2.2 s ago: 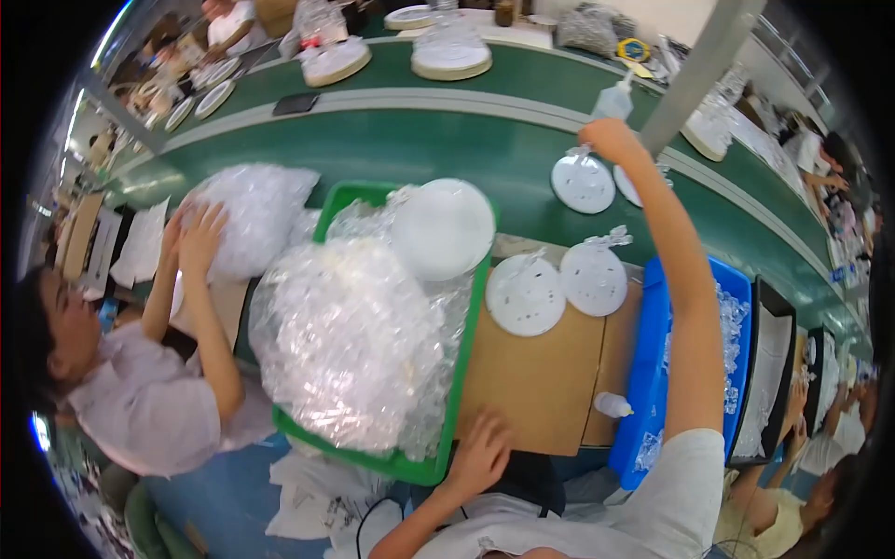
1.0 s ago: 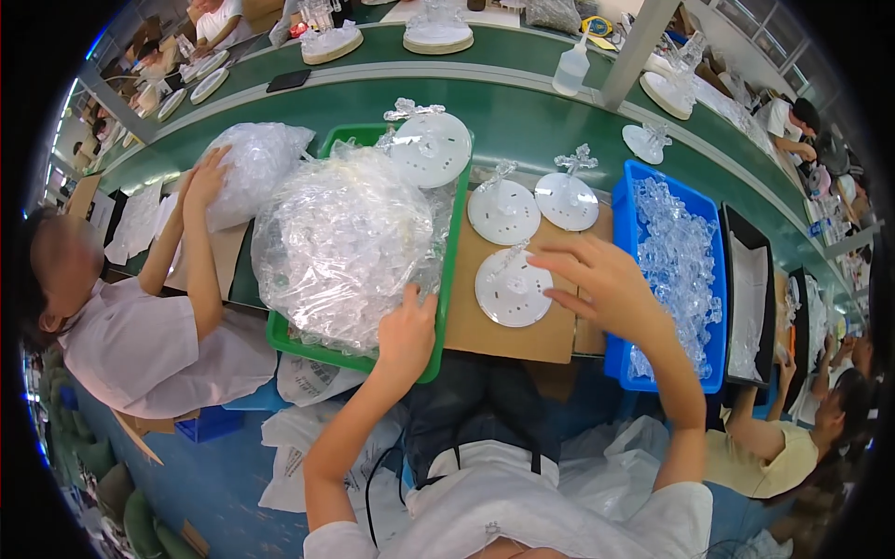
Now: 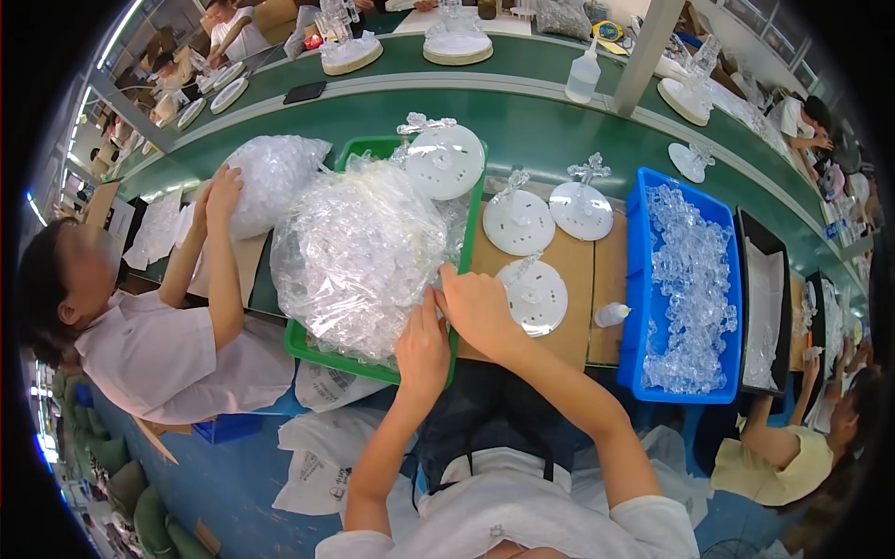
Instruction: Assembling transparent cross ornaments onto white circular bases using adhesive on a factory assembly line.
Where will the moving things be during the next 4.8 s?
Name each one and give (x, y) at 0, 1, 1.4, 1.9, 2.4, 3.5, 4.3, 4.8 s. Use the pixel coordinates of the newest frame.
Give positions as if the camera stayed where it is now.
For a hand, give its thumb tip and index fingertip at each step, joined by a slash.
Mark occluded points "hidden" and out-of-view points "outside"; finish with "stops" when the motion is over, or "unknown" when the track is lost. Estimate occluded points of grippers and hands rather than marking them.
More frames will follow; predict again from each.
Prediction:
clear plastic figurine: hidden (556, 318) (561, 323) (562, 324) (562, 324) (563, 328) (505, 312) (506, 314)
left hand: (441, 320)/(431, 286) (515, 326)/(492, 295) (531, 342)/(514, 309) (537, 353)/(531, 322) (533, 351)/(530, 321) (532, 349)/(532, 327) (492, 370)/(470, 334) (491, 377)/(495, 357)
right hand: (445, 291)/(447, 274) (556, 321)/(559, 309) (561, 330)/(566, 313) (561, 337)/(569, 316) (561, 334)/(569, 315) (555, 340)/(567, 319) (504, 322)/(508, 304) (653, 315)/(656, 301)

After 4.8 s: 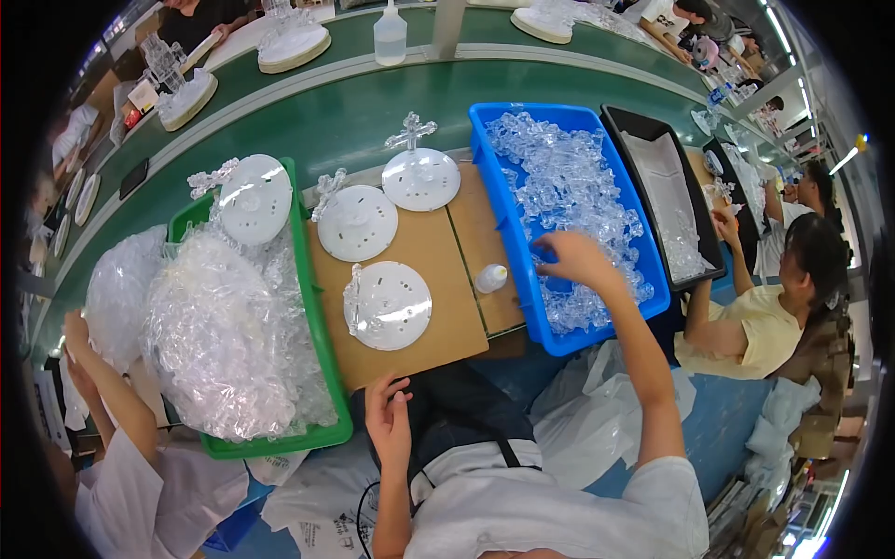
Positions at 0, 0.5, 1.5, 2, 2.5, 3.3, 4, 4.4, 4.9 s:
white round base with clear cross: (387, 305) (387, 305) (387, 305) (387, 305) (387, 296) (387, 298) (400, 284) stops
small glue bottle with yellow nozzle: (491, 278) (491, 278) (491, 278) (484, 278) (464, 323) (461, 336) (470, 325) (476, 330) (480, 327)
clear plastic figurine: (380, 327) (380, 327) (380, 327) (380, 327) (384, 314) (387, 316) (405, 302) stops
small clear plastic ornament: hidden (443, 365) (410, 309) (409, 311) (412, 302) (411, 300) (424, 278) stops
left hand: (397, 393)/(391, 372) (442, 367)/(443, 346) (416, 369)/(406, 340) (424, 364)/(404, 335) (435, 349)/(413, 319) (437, 351)/(411, 320) (445, 343)/(438, 318) (441, 347)/(436, 323) (442, 339)/(420, 287)
right hand: (540, 253)/(537, 237) (455, 361)/(432, 352) (414, 312)/(414, 305) (470, 303)/(501, 277) (461, 337)/(469, 314) (455, 352)/(463, 328) (464, 342)/(473, 319) (469, 347)/(478, 322) (472, 345)/(483, 322)

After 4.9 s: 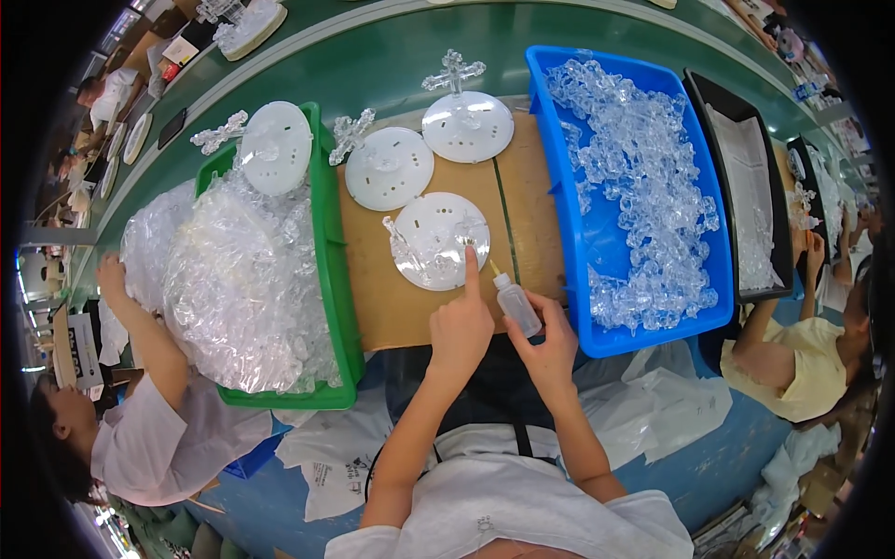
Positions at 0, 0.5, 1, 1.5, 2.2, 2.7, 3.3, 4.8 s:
white round base with clear cross: (441, 240) (441, 240) (440, 240) (449, 245) (450, 248) (451, 250) (451, 250) (471, 30)
small glue bottle with yellow nozzle: (517, 306) (504, 318) (494, 319) (503, 330) (498, 334) (510, 317) (538, 235) (539, 227)
clear plastic figurine: (442, 261) (442, 261) (444, 262) (455, 269) (457, 272) (460, 272) (460, 272) hidden
left hand: (479, 306)/(461, 247) (449, 325)/(432, 285) (426, 307)/(417, 272) (443, 316)/(434, 282) (450, 320)/(439, 287) (450, 320)/(439, 287) (438, 318)/(437, 289) (433, 346)/(432, 321)
right hand: (508, 320)/(526, 296) (500, 329)/(516, 305) (492, 331)/(506, 308) (501, 340)/(515, 316) (498, 343)/(512, 320) (508, 331)/(526, 303) (525, 241)/(558, 219) (481, 13)/(487, 6)

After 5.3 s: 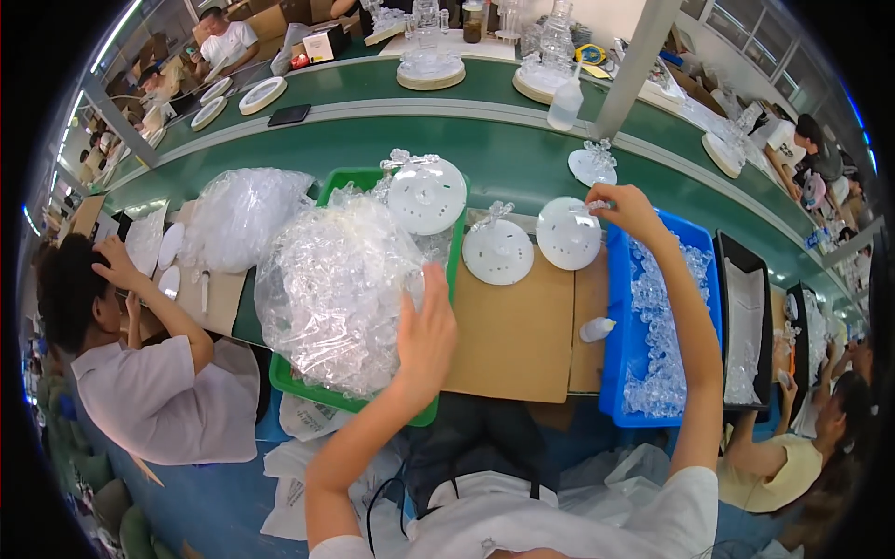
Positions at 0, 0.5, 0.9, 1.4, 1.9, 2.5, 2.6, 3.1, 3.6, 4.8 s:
white round base with clear cross: (568, 233) (516, 337) (513, 341) (513, 341) (513, 341) (513, 341) (513, 341) (513, 341) (513, 341) (525, 348)
clear plastic figurine: hidden hidden (470, 301) (519, 373) (541, 355) (523, 352) (522, 353) (524, 353) (525, 351) (545, 365)
left hand: (433, 314)/(433, 285) (423, 297)/(421, 291) (450, 318)/(453, 311) (518, 391)/(503, 351) (504, 377)/(494, 346) (527, 393)/(515, 368) (527, 393)/(515, 369) (523, 393)/(515, 371) (521, 394)/(516, 368) (530, 387)/(533, 360)
right hand: (593, 212)/(590, 200) (529, 312)/(521, 295) (544, 350)/(542, 318) (525, 380)/(518, 357) (539, 360)/(543, 346) (523, 359)/(538, 347) (523, 360)/(537, 349) (526, 358)/(539, 355) (528, 356)/(543, 353) (542, 373)/(555, 358)

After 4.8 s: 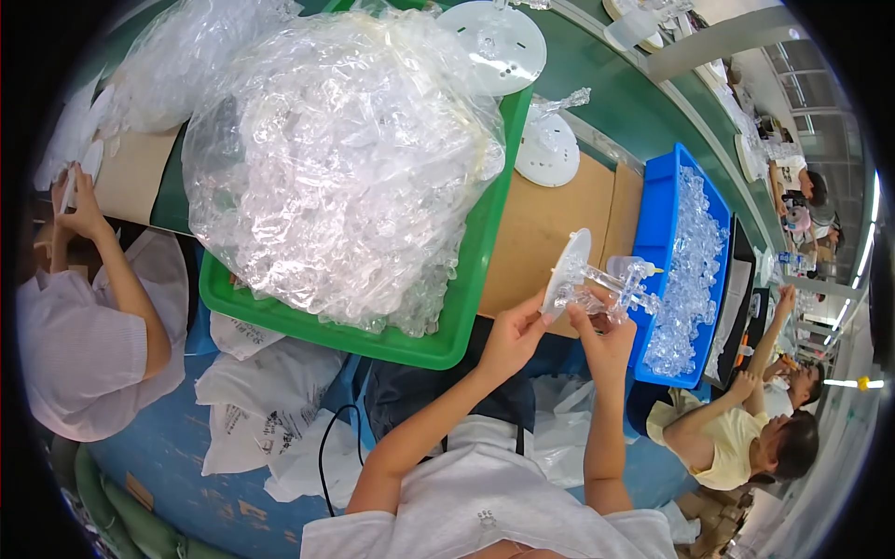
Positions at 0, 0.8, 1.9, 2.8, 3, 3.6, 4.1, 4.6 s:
white round base with clear cross: (568, 275) (567, 269) (549, 244) (546, 234) stops
clear plastic figurine: (582, 299) (581, 299) (549, 257) (533, 249) stops
small clear plastic ornament: hidden hidden hidden (672, 237) (588, 316) (558, 263) (550, 256) (550, 255)
left hand: (552, 318)/(555, 286) (549, 319)/(551, 282) (525, 290)/(515, 248) (524, 333)/(533, 315) (577, 332)/(583, 307) (515, 300)/(515, 285) (507, 288)/(526, 259) (514, 291)/(532, 262)
right hand: (571, 306)/(583, 290) (574, 308)/(583, 286) (536, 263)/(553, 254) (667, 249)/(678, 241) (612, 331)/(627, 319) (561, 272)/(570, 260) (548, 264)/(556, 254) (596, 268)/(628, 267)

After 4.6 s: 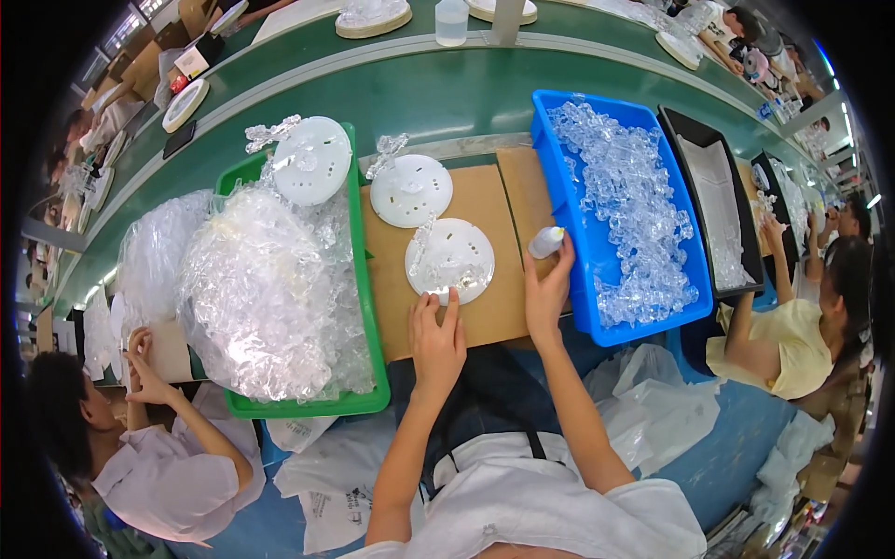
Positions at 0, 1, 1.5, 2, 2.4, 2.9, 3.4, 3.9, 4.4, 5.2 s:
white round base with clear cross: (450, 261) (455, 258) (456, 256) (466, 249) (467, 249) (467, 250) (467, 250) (468, 249) (472, 254) (475, 260)
small glue bottle with yellow nozzle: (545, 243) (515, 309) (515, 317) (527, 315) (524, 309) (530, 312) (521, 318) (511, 319) (523, 325) (519, 332)
clear plastic figurine: (441, 279) (446, 276) (452, 274) (470, 269) (471, 269) (468, 271) (468, 271) (470, 271) (480, 274) (487, 279)
small clear plastic ornament: (473, 274) (474, 268) (478, 262) (491, 247) stops
left hand: (459, 320)/(455, 290) (467, 315)/(461, 284) (475, 311)/(468, 278) (489, 306)/(484, 273) (481, 310)/(483, 281) (475, 314)/(484, 262) (481, 330)/(482, 289) (452, 307)/(457, 277) (470, 318)/(464, 288) (483, 325)/(476, 296)
right hand: (526, 259)/(560, 238) (505, 322)/(515, 300) (506, 332)/(515, 308) (514, 330)/(524, 306) (515, 324)/(525, 299) (520, 329)/(534, 304) (514, 332)/(525, 307) (507, 334)/(517, 310) (517, 341)/(527, 315) (514, 348)/(525, 325)

